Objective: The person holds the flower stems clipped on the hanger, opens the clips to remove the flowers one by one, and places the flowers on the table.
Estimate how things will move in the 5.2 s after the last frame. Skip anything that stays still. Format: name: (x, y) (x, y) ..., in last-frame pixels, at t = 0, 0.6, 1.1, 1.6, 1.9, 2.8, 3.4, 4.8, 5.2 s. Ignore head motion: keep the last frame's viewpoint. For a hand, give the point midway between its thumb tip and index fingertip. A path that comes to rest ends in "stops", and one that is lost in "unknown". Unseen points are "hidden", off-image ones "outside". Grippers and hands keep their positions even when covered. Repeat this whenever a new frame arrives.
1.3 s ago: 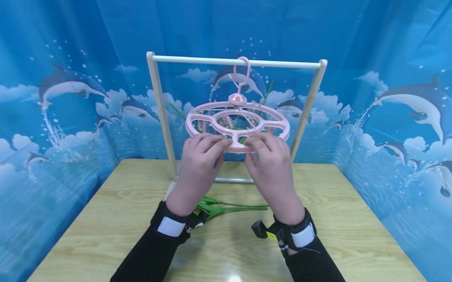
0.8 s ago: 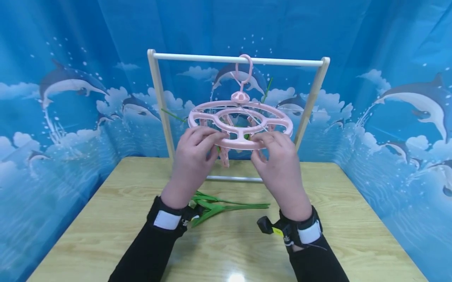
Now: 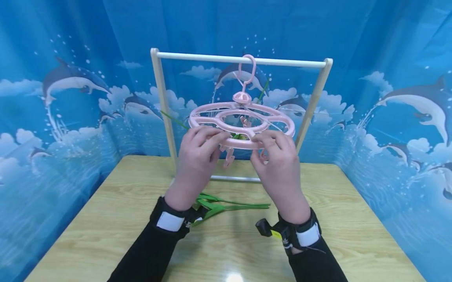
left hand: (224, 138) (231, 142) (221, 135) (235, 142) (219, 134) (230, 139) (224, 138) (220, 136) (209, 131)
right hand: (253, 143) (244, 146) (252, 143) (243, 145) (253, 142) (247, 145) (244, 143) (248, 141) (258, 140)

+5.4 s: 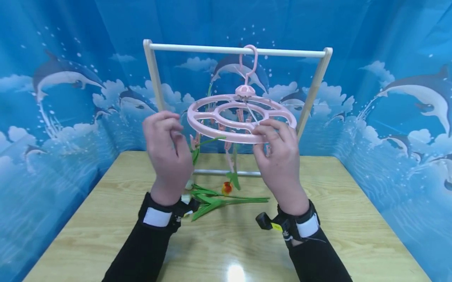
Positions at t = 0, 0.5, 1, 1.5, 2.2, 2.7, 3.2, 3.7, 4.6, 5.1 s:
pink round clip hanger: (241, 115) (234, 114) (235, 114) (234, 113) (234, 113) (232, 113) (243, 113) (250, 112) (240, 112) (241, 113)
orange-yellow tulip: (234, 174) (234, 174) (234, 174) (234, 174) (234, 174) (244, 166) (242, 163) (240, 168) (232, 174) (231, 171)
right hand: (256, 135) (251, 135) (253, 136) (255, 135) (257, 133) (254, 134) (284, 128) (279, 136) (243, 161) (242, 158)

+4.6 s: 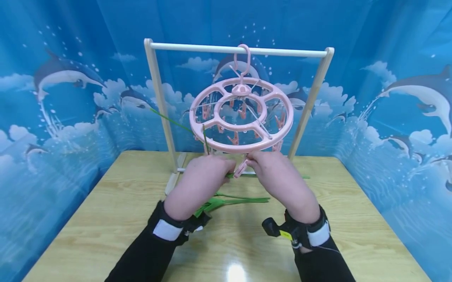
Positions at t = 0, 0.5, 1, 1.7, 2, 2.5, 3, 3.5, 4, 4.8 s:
pink round clip hanger: (241, 112) (243, 113) (250, 113) (244, 112) stops
orange-yellow tulip: (233, 175) (232, 172) (230, 179) (224, 166) (224, 162) (223, 163) (222, 166) (222, 169) stops
left hand: (231, 179) (229, 175) (224, 183) (221, 171) (218, 166) (218, 167) (219, 167) (215, 170) stops
right hand: (244, 161) (244, 158) (249, 156) (252, 164) (254, 166) (250, 168) (249, 169) (246, 173) stops

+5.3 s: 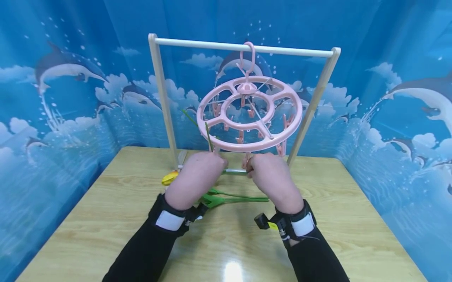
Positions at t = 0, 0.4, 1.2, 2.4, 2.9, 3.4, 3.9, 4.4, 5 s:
orange-yellow tulip: (222, 172) (224, 174) (227, 178) (229, 189) (223, 195) (225, 197) (223, 197) stops
left hand: (218, 171) (218, 172) (218, 174) (216, 189) (217, 189) (218, 190) (220, 188) (216, 195) (225, 190)
right hand: (246, 174) (247, 176) (248, 177) (245, 189) (244, 191) (243, 196) (244, 198) (238, 197) (225, 192)

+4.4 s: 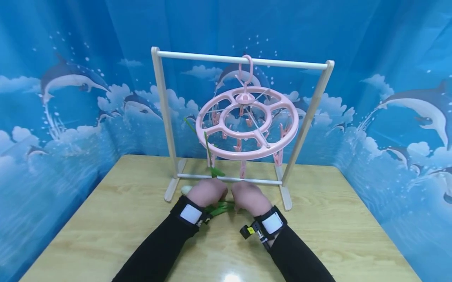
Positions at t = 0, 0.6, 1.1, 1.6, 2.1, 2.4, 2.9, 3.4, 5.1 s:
pink round clip hanger: (246, 120) (246, 120) (246, 120) (246, 119) (247, 118) (247, 118) (249, 120) (244, 120) (234, 122)
left hand: (215, 202) (224, 197) (227, 168) (204, 144) (207, 144) (211, 143) (221, 145) (226, 146) (234, 148)
right hand: (238, 205) (225, 200) (227, 185) (234, 155) (238, 153) (239, 153) (240, 153) (243, 152) (229, 185)

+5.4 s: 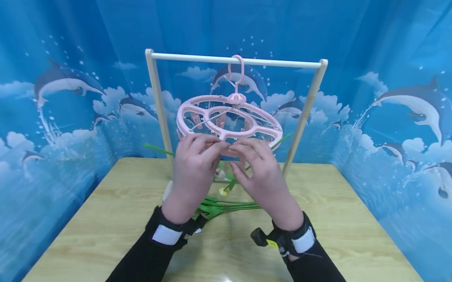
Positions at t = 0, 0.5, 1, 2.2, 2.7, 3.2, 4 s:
pale yellow tulip: (234, 181) (234, 181) (222, 175) (226, 176) (226, 179) (225, 179) (227, 170)
left hand: (225, 146) (223, 148) (226, 172) (227, 180) (227, 181) (230, 182) (228, 172)
right hand: (230, 155) (241, 151) (241, 151) (250, 154) (237, 166) stops

